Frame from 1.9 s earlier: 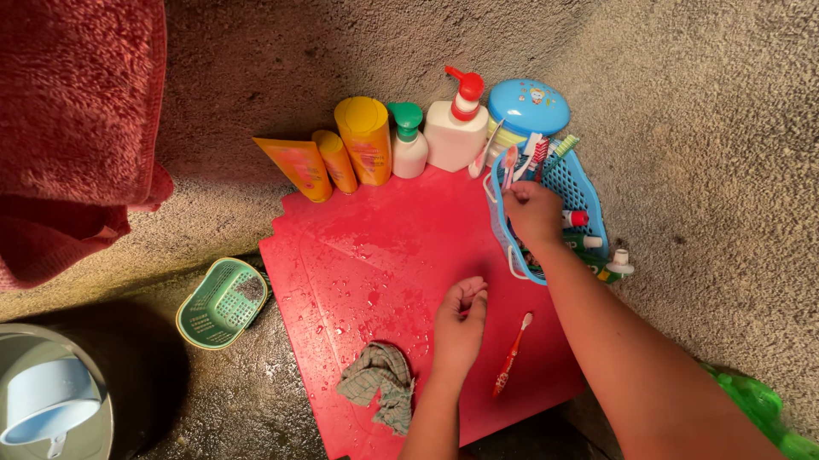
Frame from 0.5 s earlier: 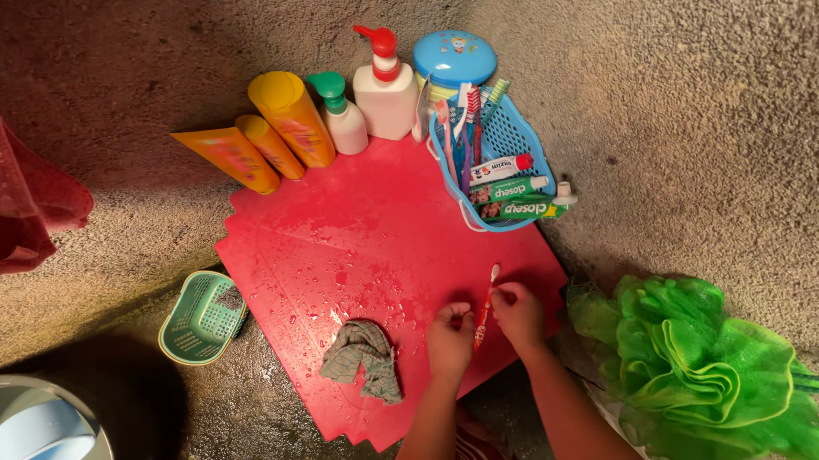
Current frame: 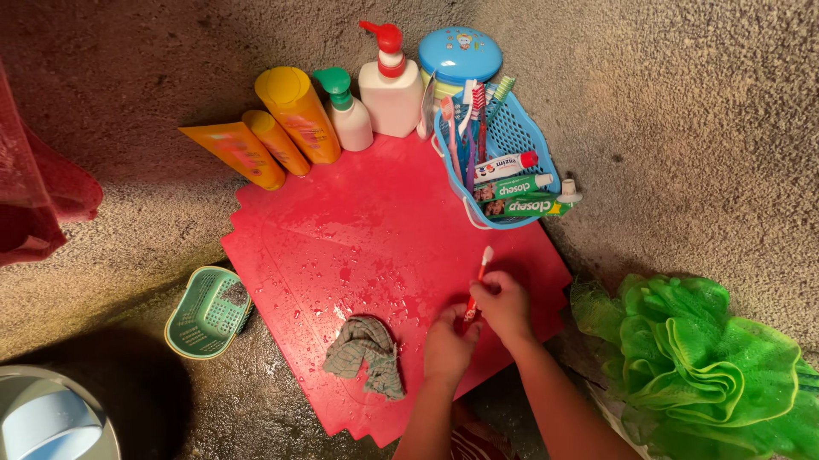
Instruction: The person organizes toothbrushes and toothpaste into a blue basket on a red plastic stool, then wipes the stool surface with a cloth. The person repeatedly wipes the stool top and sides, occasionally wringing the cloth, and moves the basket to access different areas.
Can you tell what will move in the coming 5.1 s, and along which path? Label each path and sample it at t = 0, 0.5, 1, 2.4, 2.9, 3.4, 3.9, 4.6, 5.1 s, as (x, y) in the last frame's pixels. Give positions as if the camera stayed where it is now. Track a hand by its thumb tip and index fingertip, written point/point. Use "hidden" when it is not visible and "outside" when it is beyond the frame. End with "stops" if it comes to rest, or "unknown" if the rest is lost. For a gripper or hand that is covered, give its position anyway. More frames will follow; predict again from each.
small red-orange toothbrush: (479, 282) (506, 141) (472, 144) (458, 155) stops
grey-green cloth: (366, 354) (366, 354) (366, 354) (381, 350) (517, 309) (440, 321) (391, 373) (409, 276) (319, 390)
left hand: (476, 326)/(466, 311) (444, 251)/(438, 234) (431, 258)/(431, 251) (385, 349)/(365, 334) (321, 377)/(308, 368) (302, 385)/(299, 368) (283, 387)/(300, 363) (291, 384)/(300, 374) (281, 384)/(303, 366)
right hand: (474, 285)/(480, 286) (500, 148)/(500, 150) (463, 145)/(474, 147) (390, 334)/(387, 322) (513, 297)/(545, 284) (422, 336)/(439, 307) (392, 385)/(382, 376) (399, 294)/(405, 264) (332, 408)/(309, 393)

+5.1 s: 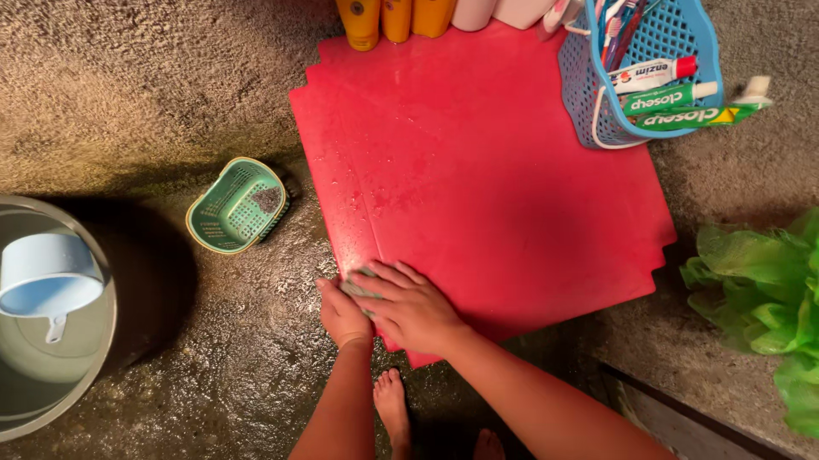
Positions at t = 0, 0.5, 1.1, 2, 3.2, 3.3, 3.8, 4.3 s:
grey-green cloth: (367, 289) (621, 207) (399, 184) (563, 231) (592, 207) (550, 176) (342, 150) (571, 246)
left hand: (321, 278)/(344, 274) (342, 282)/(332, 270) (340, 284)/(337, 268) (331, 284)/(335, 269) (322, 253)/(320, 237) (323, 251)/(321, 235) stops
right hand: (377, 314)/(356, 289) (604, 217)/(631, 193) (379, 198)/(386, 168) (545, 248)/(555, 224) (555, 209)/(581, 185) (515, 185)/(536, 160) (332, 176)/(323, 154) (546, 252)/(571, 230)

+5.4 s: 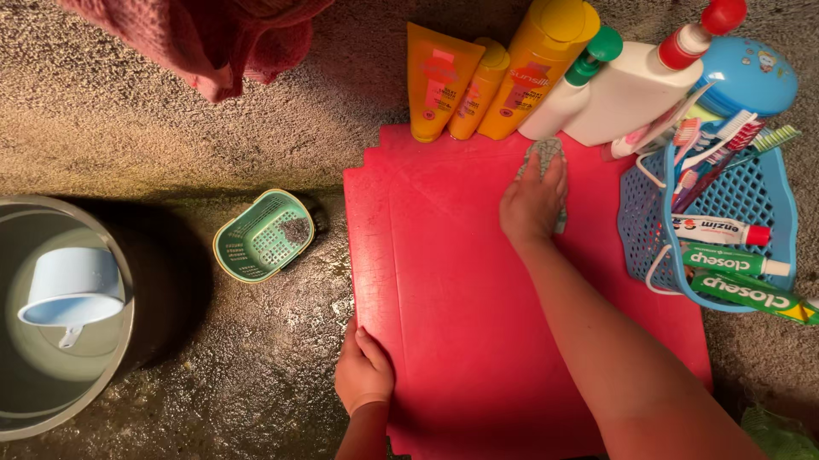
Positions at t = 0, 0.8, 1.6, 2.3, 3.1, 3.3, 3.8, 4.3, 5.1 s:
grey-green cloth: (545, 172) (457, 172) (355, 216) (387, 430) (608, 380) (571, 344) (376, 354) (519, 416) (594, 317)
left hand: (361, 332)/(358, 313) (355, 334)/(351, 316) (352, 335)/(355, 316) (310, 366)/(333, 346) (360, 370)/(349, 346) (358, 370)/(351, 345) (318, 368)/(352, 339) (349, 368)/(349, 346) (362, 376)/(355, 354)
right hand: (515, 182)/(535, 152) (433, 195)/(438, 162) (353, 243)/(327, 230) outside/(367, 454) (596, 377)/(621, 351) (554, 340)/(581, 312) (359, 388)/(348, 358) (510, 435)/(509, 398) (565, 305)/(606, 288)

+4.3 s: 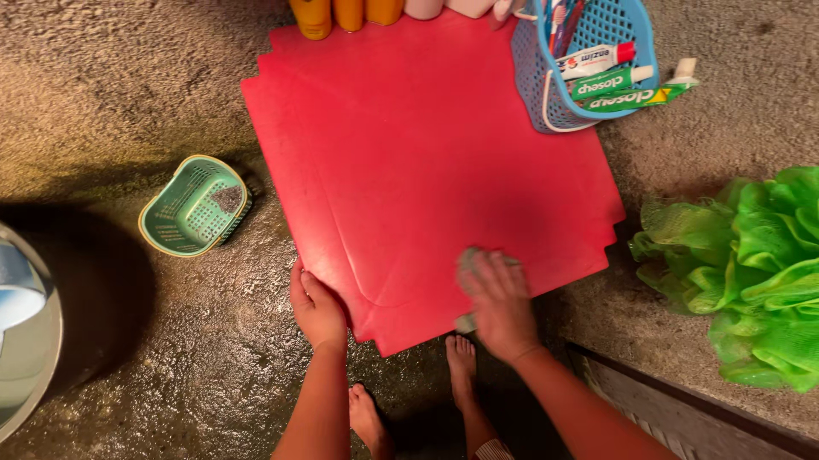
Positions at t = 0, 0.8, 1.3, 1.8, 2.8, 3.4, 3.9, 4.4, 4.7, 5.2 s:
grey-green cloth: (480, 281) (528, 177) (358, 192) (359, 283) (526, 175) (440, 103) (309, 188) (393, 250) (491, 224) (519, 156)
left hand: (307, 274)/(304, 259) (319, 274)/(309, 258) (318, 276)/(306, 259) (312, 276)/(313, 260) (312, 265)/(304, 252) (320, 266)/(307, 253) stops
right hand: (475, 300)/(467, 269) (500, 174)/(532, 148) (331, 212)/(332, 178) (354, 318)/(336, 292) (505, 171)/(537, 150) (413, 109)/(432, 77) (298, 220)/(283, 192) (386, 285)/(372, 252) (481, 236)/(495, 204) (500, 136)/(544, 129)

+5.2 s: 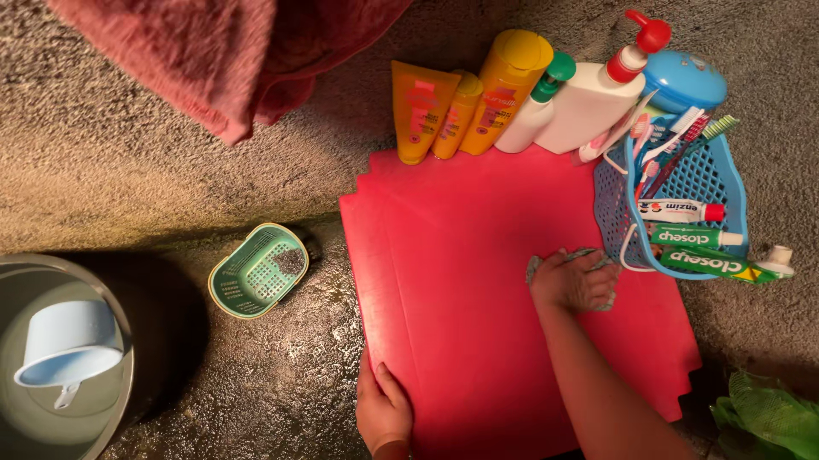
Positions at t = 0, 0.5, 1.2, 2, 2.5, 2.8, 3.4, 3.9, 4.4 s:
grey-green cloth: (576, 275) (555, 241) (485, 189) (375, 191) (339, 213) (351, 275) outside outside hidden
left hand: (379, 366)/(363, 349) (382, 372)/(366, 352) (384, 369)/(368, 350) (379, 369)/(365, 351) (374, 369)/(363, 350) (367, 371)/(351, 354) outside/(303, 439) outside unknown
right hand: (560, 253)/(604, 254) (532, 239)/(560, 216) (464, 201)/(473, 170) (362, 212)/(351, 183) (327, 245)/(327, 240) (335, 324)/(345, 319) outside outside unknown

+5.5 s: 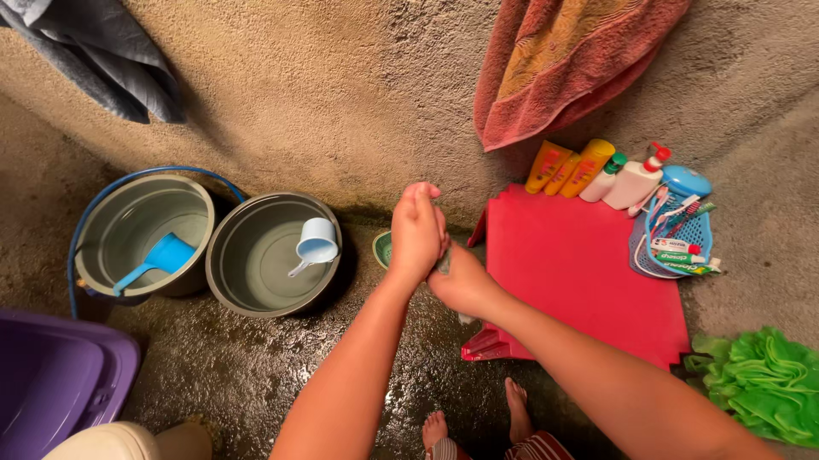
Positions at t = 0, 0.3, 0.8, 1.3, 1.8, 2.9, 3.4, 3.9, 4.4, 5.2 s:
grey-green cloth: (443, 262) (425, 257) (441, 290) (456, 304) (436, 236) (436, 246) (448, 255) (528, 294) (565, 298) (613, 303)
left hand: (424, 186)/(439, 193) (398, 193)/(410, 200) (419, 206)/(432, 210) (427, 207)/(448, 211) (424, 190)/(432, 190) (419, 216)/(422, 220) (434, 214)/(439, 214) (472, 269)/(469, 256) (523, 298)/(526, 274) (509, 296)/(505, 291)
right hand: (427, 270)/(424, 258) (417, 263)/(430, 244) (414, 270)/(408, 274) (434, 274)/(416, 283) (421, 253)/(430, 238) (426, 266)/(441, 252) (439, 275)/(453, 250) (546, 282)/(546, 280) (617, 291)/(607, 285) (610, 298)/(641, 298)

